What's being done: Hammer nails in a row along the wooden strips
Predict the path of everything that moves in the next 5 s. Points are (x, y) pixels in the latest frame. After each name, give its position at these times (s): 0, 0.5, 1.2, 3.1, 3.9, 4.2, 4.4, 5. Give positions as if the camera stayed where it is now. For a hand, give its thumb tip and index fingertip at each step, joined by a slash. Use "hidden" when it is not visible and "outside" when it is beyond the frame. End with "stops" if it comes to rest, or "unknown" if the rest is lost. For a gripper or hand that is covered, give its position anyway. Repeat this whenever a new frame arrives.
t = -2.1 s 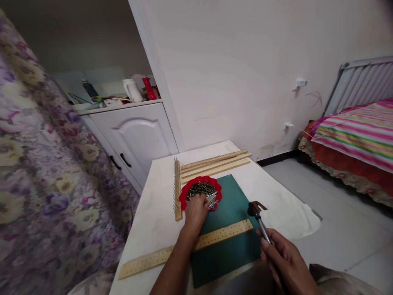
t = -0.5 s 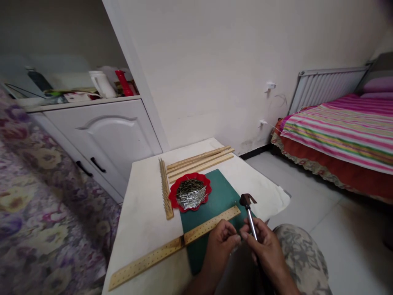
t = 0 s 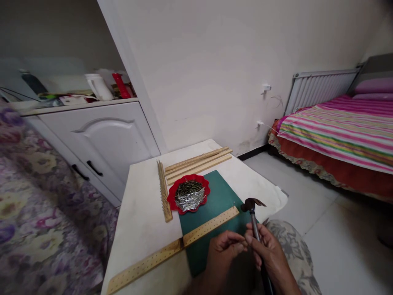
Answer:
claw hammer: (255, 225) (256, 227) (256, 225) hidden hidden (231, 242) (233, 242) (252, 239)
steel nail: (245, 240) (234, 209) stops
steel nail: hidden hidden hidden hidden hidden (193, 188) (196, 205) (238, 253)
left hand: (243, 244)/(243, 243) (234, 208)/(237, 213) (236, 208)/(237, 212) (197, 200)/(198, 200) (195, 196)/(197, 198) (195, 191)/(196, 193) (197, 197)/(197, 198) (233, 250)/(235, 253)

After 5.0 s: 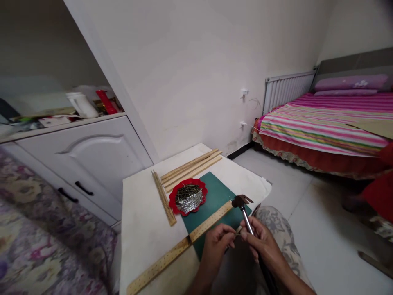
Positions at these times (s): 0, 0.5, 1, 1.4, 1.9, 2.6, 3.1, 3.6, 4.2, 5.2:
claw hammer: (247, 221) (250, 219) (253, 218) (253, 218) (238, 205) (236, 206) (235, 230) (236, 230) (236, 231) (249, 216)
steel nail: (237, 234) (225, 214) (225, 200) (225, 200) (226, 201) stops
left hand: (233, 234)/(235, 236) (227, 215)/(228, 217) (225, 199)/(227, 200) (225, 199)/(226, 200) (225, 201)/(228, 203) (225, 203)/(228, 205) (208, 204)/(212, 205) (195, 204)/(195, 206) (192, 203)/(193, 204) (243, 228)/(242, 230)
right hand: (242, 230)/(243, 227) (246, 226)/(246, 226) (251, 226)/(250, 227) (250, 226)/(250, 228) (238, 207)/(237, 214) (236, 212)/(235, 216) (237, 235)/(241, 249) (237, 234)/(243, 249) (236, 238)/(239, 248) (245, 224)/(246, 225)

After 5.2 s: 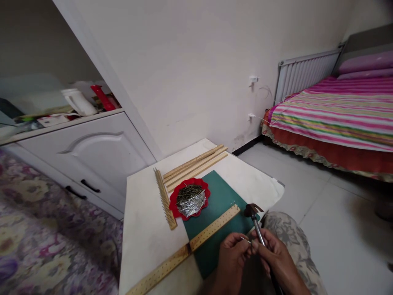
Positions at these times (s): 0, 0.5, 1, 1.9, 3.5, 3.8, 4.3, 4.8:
claw hammer: (257, 228) (260, 229) (260, 228) (243, 218) (245, 242) (244, 242) (248, 230) (253, 242)
steel nail: (246, 240) (231, 210) (232, 209) (233, 210) stops
steel nail: hidden hidden hidden hidden hidden hidden (235, 243) (238, 257)
left hand: (250, 243)/(249, 244) (232, 209)/(235, 211) (232, 209)/(236, 213) (232, 210)/(235, 216) (193, 207)/(195, 209) (190, 207)/(191, 209) (229, 244)/(232, 252) (239, 257)/(236, 255)
right hand: (252, 239)/(253, 238) (257, 238)/(254, 236) (257, 237)/(256, 236) (242, 225)/(243, 233) (247, 253)/(248, 263) (246, 254)/(246, 261) (242, 240)/(244, 236) (246, 254)/(248, 247)

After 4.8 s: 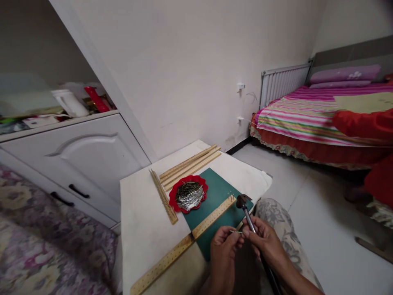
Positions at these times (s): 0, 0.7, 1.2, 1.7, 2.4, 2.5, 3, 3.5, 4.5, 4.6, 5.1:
claw hammer: (249, 219) (247, 220) (247, 219) (235, 204) (243, 219) (242, 224) (242, 229) (242, 227) (250, 213) stops
steel nail: (237, 232) (224, 200) (225, 199) (224, 201) (226, 200) stops
steel nail: hidden hidden hidden hidden hidden hidden hidden hidden (244, 228) (245, 228) (225, 203)
left hand: (238, 233)/(235, 233) (223, 198)/(225, 200) (225, 198)/(227, 200) (222, 201)/(226, 202) (225, 201)/(228, 202) (225, 202)/(227, 202) (198, 199)/(199, 201) (195, 199)/(196, 201) (244, 228)/(241, 229) (244, 228)/(243, 231) (226, 202)/(228, 203)
right hand: (243, 228)/(245, 224) (246, 227)/(245, 230) (247, 225)/(247, 229) (233, 208)/(233, 211) (243, 227)/(244, 232) (242, 233)/(246, 239) (244, 237)/(245, 245) (245, 236)/(245, 244) (247, 223)/(247, 224) stops

